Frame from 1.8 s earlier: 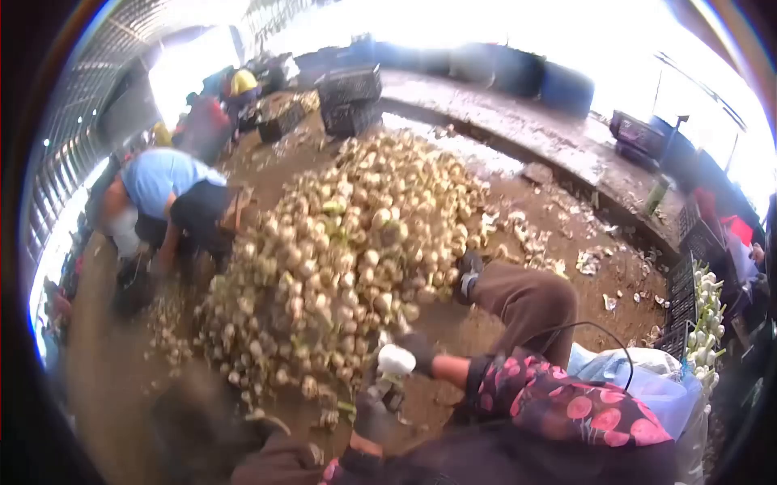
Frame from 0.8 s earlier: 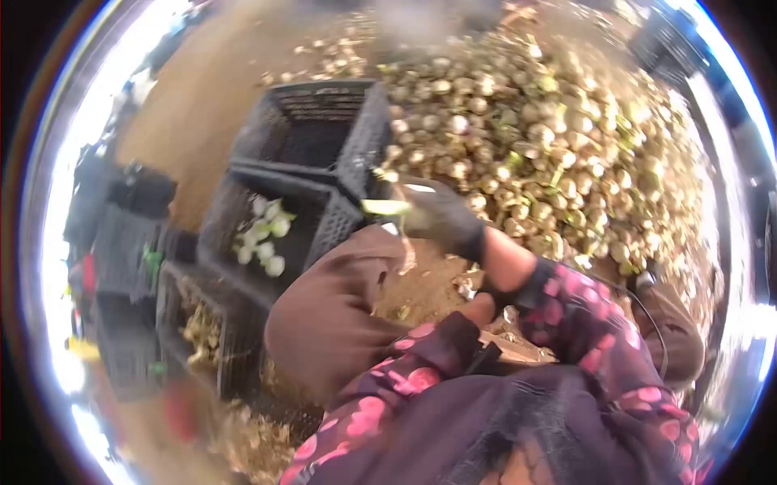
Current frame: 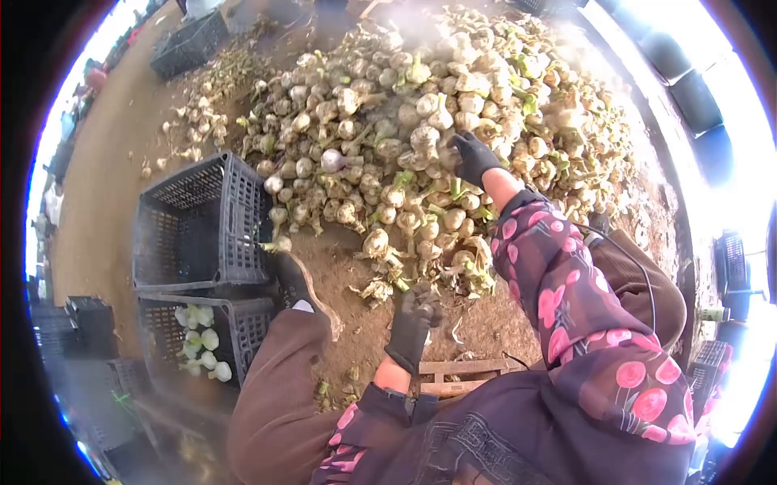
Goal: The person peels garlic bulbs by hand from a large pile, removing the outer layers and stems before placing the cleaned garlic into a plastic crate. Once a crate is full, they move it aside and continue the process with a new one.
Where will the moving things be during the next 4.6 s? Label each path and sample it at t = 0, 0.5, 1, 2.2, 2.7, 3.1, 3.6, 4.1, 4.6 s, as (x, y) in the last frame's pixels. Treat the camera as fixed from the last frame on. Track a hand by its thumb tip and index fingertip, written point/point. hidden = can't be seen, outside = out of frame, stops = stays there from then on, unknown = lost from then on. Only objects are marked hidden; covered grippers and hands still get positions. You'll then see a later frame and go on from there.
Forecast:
garlic bulb: (450, 156) (454, 276) (518, 324) (560, 290) (526, 291) (526, 291) (509, 292) (540, 304) (507, 290)
left hand: (428, 301)/(429, 285) (439, 281)/(437, 276) (497, 317)/(509, 313) (500, 328)/(496, 320) (526, 312)/(506, 270) (511, 327)/(514, 279) (510, 312)/(492, 278) (532, 332)/(537, 309) (511, 318)/(507, 293)
right hand: (457, 164)/(453, 142) (456, 286)/(468, 275) (508, 344)/(536, 305) (583, 268)/(564, 268) (564, 294)/(553, 281) (546, 290)/(547, 290) (546, 303)/(549, 296) (535, 265)/(535, 265) (534, 283)/(533, 285)

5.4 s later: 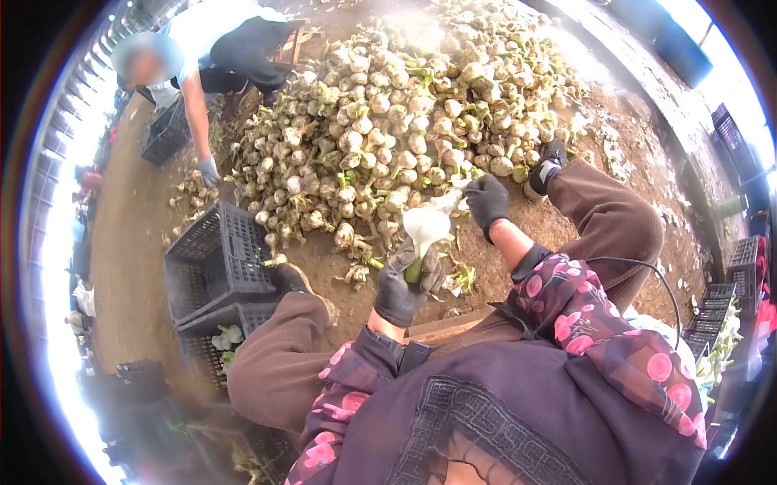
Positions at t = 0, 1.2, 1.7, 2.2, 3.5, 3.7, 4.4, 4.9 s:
garlic bulb: hidden hidden (379, 244) (394, 243) (418, 235) (425, 224) (404, 231) (391, 232)
left hand: (411, 250)/(427, 242) (339, 262)/(337, 253) (357, 244)/(363, 233) (385, 249)/(380, 228) (428, 285)/(429, 282) (407, 243)/(395, 230) (392, 225)/(385, 214) (390, 240)/(393, 225)
right hand: (470, 182)/(476, 188) (387, 212)/(379, 202) (383, 257)/(372, 229) (390, 264)/(387, 226) (430, 215)/(409, 211) (431, 200)/(419, 200) (402, 243)/(396, 233) (399, 233)/(390, 210)

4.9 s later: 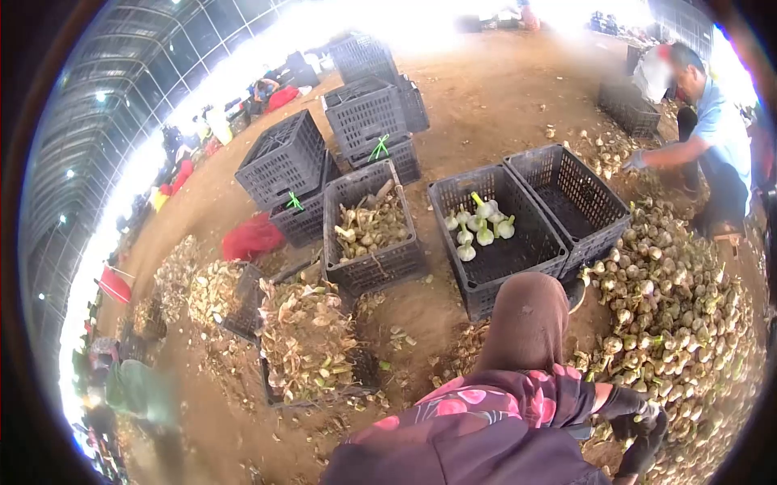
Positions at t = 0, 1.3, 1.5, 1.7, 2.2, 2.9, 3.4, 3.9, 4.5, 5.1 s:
garlic bulb: (647, 412) (647, 402) (644, 405) (651, 397) (632, 365) hidden hidden hidden hidden hidden
garlic bulb: hidden hidden hidden hidden hidden (657, 413) (645, 377) (652, 387) (644, 415) (616, 417)
left hand: (645, 414)/(648, 410) (634, 407)/(653, 388) (643, 406)/(655, 393) (642, 394)/(657, 395) (621, 361)/(624, 366) (628, 367)/(633, 359) (650, 359)/(647, 358) (648, 375)/(651, 378) (635, 408)/(644, 406) (627, 411)/(630, 400)
right hand: (651, 421)/(660, 408) (643, 416)/(639, 426) (647, 415)/(641, 421) (635, 426)/(633, 430) (633, 391)/(633, 393) (667, 403)/(665, 404) (637, 382)/(658, 364) (642, 391)/(661, 377) (651, 414)/(652, 403) (667, 414)/(661, 404)

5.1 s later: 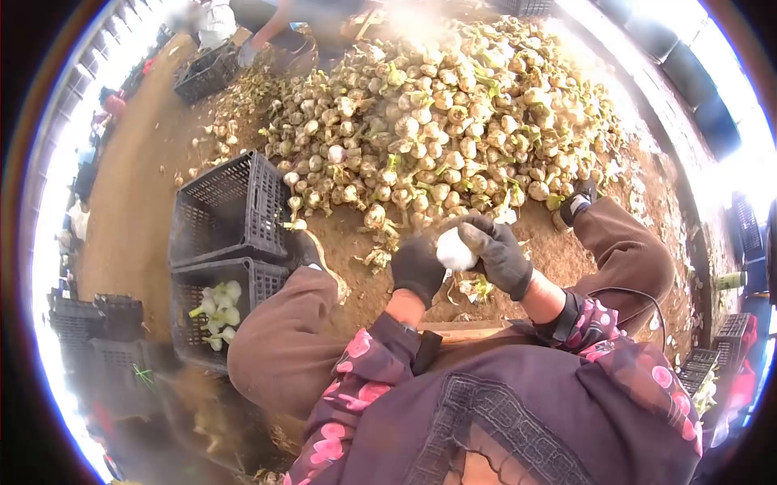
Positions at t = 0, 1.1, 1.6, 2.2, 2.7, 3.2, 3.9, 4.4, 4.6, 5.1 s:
garlic bulb: (456, 249) (455, 252) (244, 273) (241, 289) (241, 289) (241, 289) hidden hidden hidden hidden
garlic bulb: hidden hidden hidden (387, 216) (436, 241) (440, 233) (460, 220) (438, 230) (440, 229) (466, 258)
left hand: (446, 252)/(435, 243) (456, 279)/(456, 225) (285, 257)/(283, 249) (378, 238)/(373, 230) (413, 236)/(424, 239) (418, 244)/(416, 211) (441, 255)/(431, 225) (455, 258)/(426, 214) (454, 258)/(423, 215) (461, 267)/(446, 216)
right hand: (466, 226)/(449, 227) (490, 194)/(487, 199) (441, 245)/(446, 241) (384, 219)/(387, 203) (440, 263)/(436, 218) (447, 222)/(441, 216) (477, 209)/(466, 199) (454, 237)/(463, 227) (459, 239)/(467, 237) (485, 193)/(478, 193)

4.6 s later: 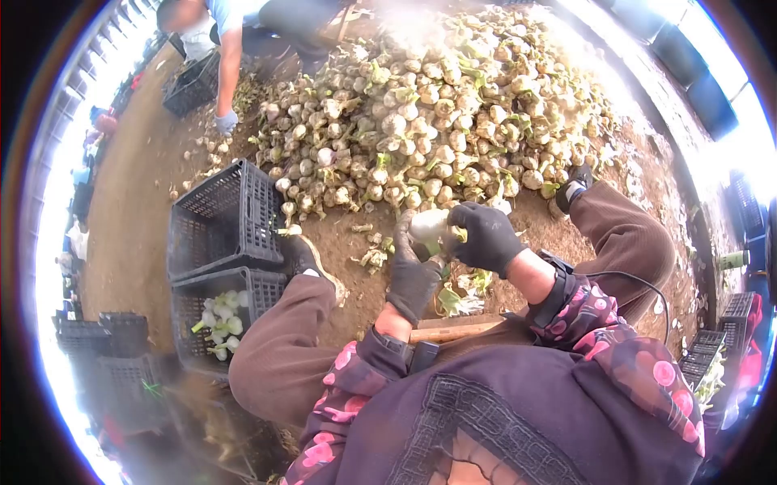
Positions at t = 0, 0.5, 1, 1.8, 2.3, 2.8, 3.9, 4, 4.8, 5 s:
garlic bulb: (430, 226) (458, 254) (423, 228) (443, 248) (432, 245) (240, 278) hidden hidden hidden hidden
left hand: (446, 255)/(413, 213) (453, 263)/(435, 213) (427, 258)/(424, 222) (441, 263)/(446, 232) (430, 260)/(430, 231) (267, 277)/(270, 264) (461, 243)/(471, 233) (453, 238)/(471, 233) (452, 230)/(447, 205) (442, 233)/(445, 202)
right hand: (450, 235)/(458, 232) (474, 186)/(467, 187) (443, 238)/(454, 229) (462, 192)/(459, 198) (466, 211)/(461, 211) (511, 203)/(516, 203) (479, 225)/(479, 191) (463, 244)/(461, 204) (460, 244)/(466, 201) (471, 232)/(464, 202)

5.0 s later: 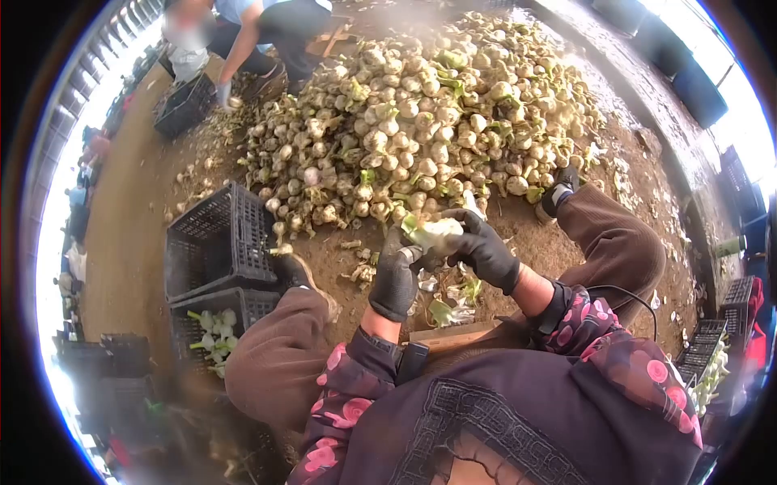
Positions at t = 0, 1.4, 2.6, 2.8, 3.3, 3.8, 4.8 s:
garlic bulb: (442, 234) (456, 236) (448, 243) (450, 246) (429, 248) (425, 249) (343, 254)
left hand: (418, 249)/(421, 217) (434, 254)/(441, 256) (443, 270)/(435, 231) (446, 275)/(447, 231) (436, 271)/(445, 242) (439, 270)/(447, 252) (353, 250)/(353, 242)
right hand: (447, 246)/(441, 217) (464, 213)/(449, 217) (461, 229)/(462, 235) (460, 217)/(461, 219) (446, 240)/(445, 234) (450, 254)/(458, 250) (475, 263)/(479, 260)

